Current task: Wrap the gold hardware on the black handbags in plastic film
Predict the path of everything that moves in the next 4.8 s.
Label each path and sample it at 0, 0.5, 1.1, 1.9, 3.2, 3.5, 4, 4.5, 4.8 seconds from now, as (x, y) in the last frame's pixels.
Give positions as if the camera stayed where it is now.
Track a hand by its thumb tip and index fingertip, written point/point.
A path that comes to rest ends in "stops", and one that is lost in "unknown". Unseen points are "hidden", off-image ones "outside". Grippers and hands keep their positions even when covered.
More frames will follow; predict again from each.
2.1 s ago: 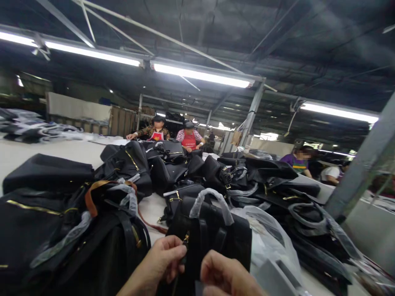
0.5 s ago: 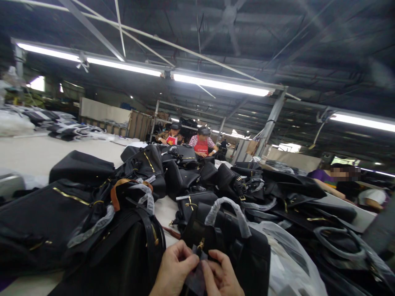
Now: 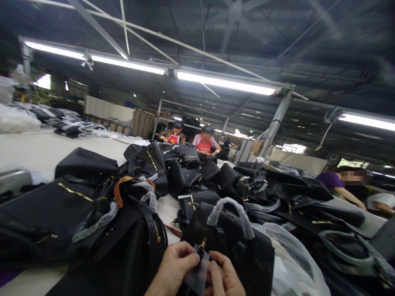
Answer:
small clear plastic film piece: (198, 270) (195, 267) (199, 252) (198, 257) (195, 261) (197, 256) (196, 256) (196, 253) (195, 251)
left hand: (199, 256)/(196, 261) (197, 255)/(192, 259) (198, 250)/(195, 261) (196, 252)/(193, 263) (195, 249)/(190, 253) (199, 248)/(193, 249) (200, 248)/(192, 247) (199, 251)/(193, 250) (198, 249)/(196, 247)

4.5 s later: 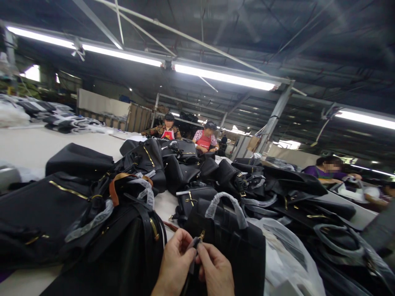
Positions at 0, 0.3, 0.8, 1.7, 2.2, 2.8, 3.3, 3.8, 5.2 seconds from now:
black backpack-style handbag with gold hardware: (223, 248) (223, 247) (223, 247) (222, 248) (223, 250) (222, 250) (221, 250) (221, 247) (216, 256)
small clear plastic film piece: (194, 251) (194, 248) (193, 252) (194, 259) (195, 261) (197, 251) (198, 248) (198, 243) (195, 249)
left hand: (197, 249)/(192, 248) (196, 247)/(194, 244) (195, 248)/(193, 246) (198, 244)/(194, 246) (199, 246)/(196, 246) (203, 245)/(198, 252) (202, 244)/(197, 250) (202, 240)/(200, 248) (206, 246)/(198, 244)
right hand: (195, 244)/(193, 250) (193, 245)/(192, 251) (198, 241)/(194, 252) (196, 243)/(195, 254) (196, 245)/(192, 246) (192, 256)/(191, 245) (202, 245)/(196, 252) (201, 241)/(199, 252) outside

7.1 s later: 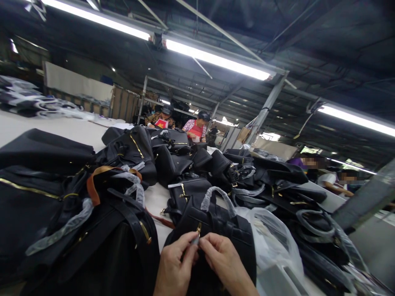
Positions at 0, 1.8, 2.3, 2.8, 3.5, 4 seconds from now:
black backpack-style handbag with gold hardware: (213, 245) (216, 252) (218, 253) (216, 252) (215, 261) (216, 252)
small clear plastic film piece: (195, 244) (195, 262) (195, 262) (199, 258) (197, 260) (195, 249)
left hand: (198, 245)/(198, 235) (194, 238)/(189, 248) (197, 239)/(196, 248) (203, 250)/(195, 259) (200, 253)/(199, 267) (201, 258)/(192, 266)

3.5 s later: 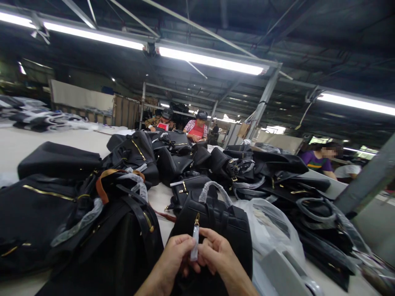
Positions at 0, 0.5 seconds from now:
small clear plastic film piece: (195, 244) (194, 236)
right hand: (196, 243)/(191, 234) (197, 235)/(194, 241)

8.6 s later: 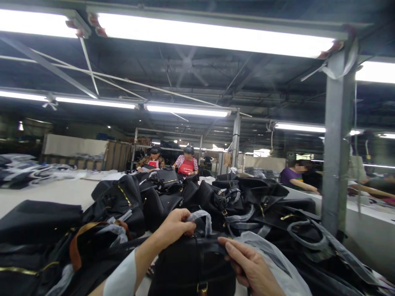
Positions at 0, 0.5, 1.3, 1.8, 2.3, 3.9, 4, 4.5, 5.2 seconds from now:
black backpack-style handbag with gold hardware: (194, 268) (191, 271) (197, 272) (195, 275) (189, 281) (187, 274) (190, 283) stops
left hand: (193, 228)/(194, 226) (197, 210)/(193, 214) (204, 230)/(208, 242) (200, 243)/(202, 253) (214, 256)/(203, 237) unknown
right hand: (226, 243)/(218, 242) (200, 224)/(207, 226) (210, 220)/(203, 232) (202, 236)/(199, 242) (205, 237)/(205, 245) (205, 253)/(208, 257) (206, 256)/(210, 261) (207, 260)/(214, 262) (209, 251)/(217, 257)

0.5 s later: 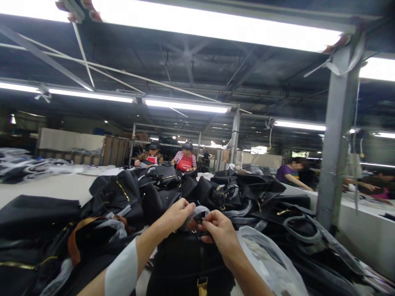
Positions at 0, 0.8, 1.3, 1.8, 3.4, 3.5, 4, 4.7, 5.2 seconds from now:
black backpack-style handbag with gold hardware: (191, 265) (198, 266) (197, 268) (190, 274) (188, 267) (191, 276) stops
left hand: (198, 205)/(193, 209) (205, 226)/(209, 237) (201, 237)/(202, 247) (215, 250)/(203, 231) unknown
right hand: (201, 219)/(207, 221) (212, 216)/(204, 227) (204, 231)/(200, 236) (206, 232)/(205, 240) (206, 247)/(208, 251) (207, 250)/(210, 255) (208, 254)/(214, 255) (210, 245)/(218, 251) (211, 250)/(220, 256)

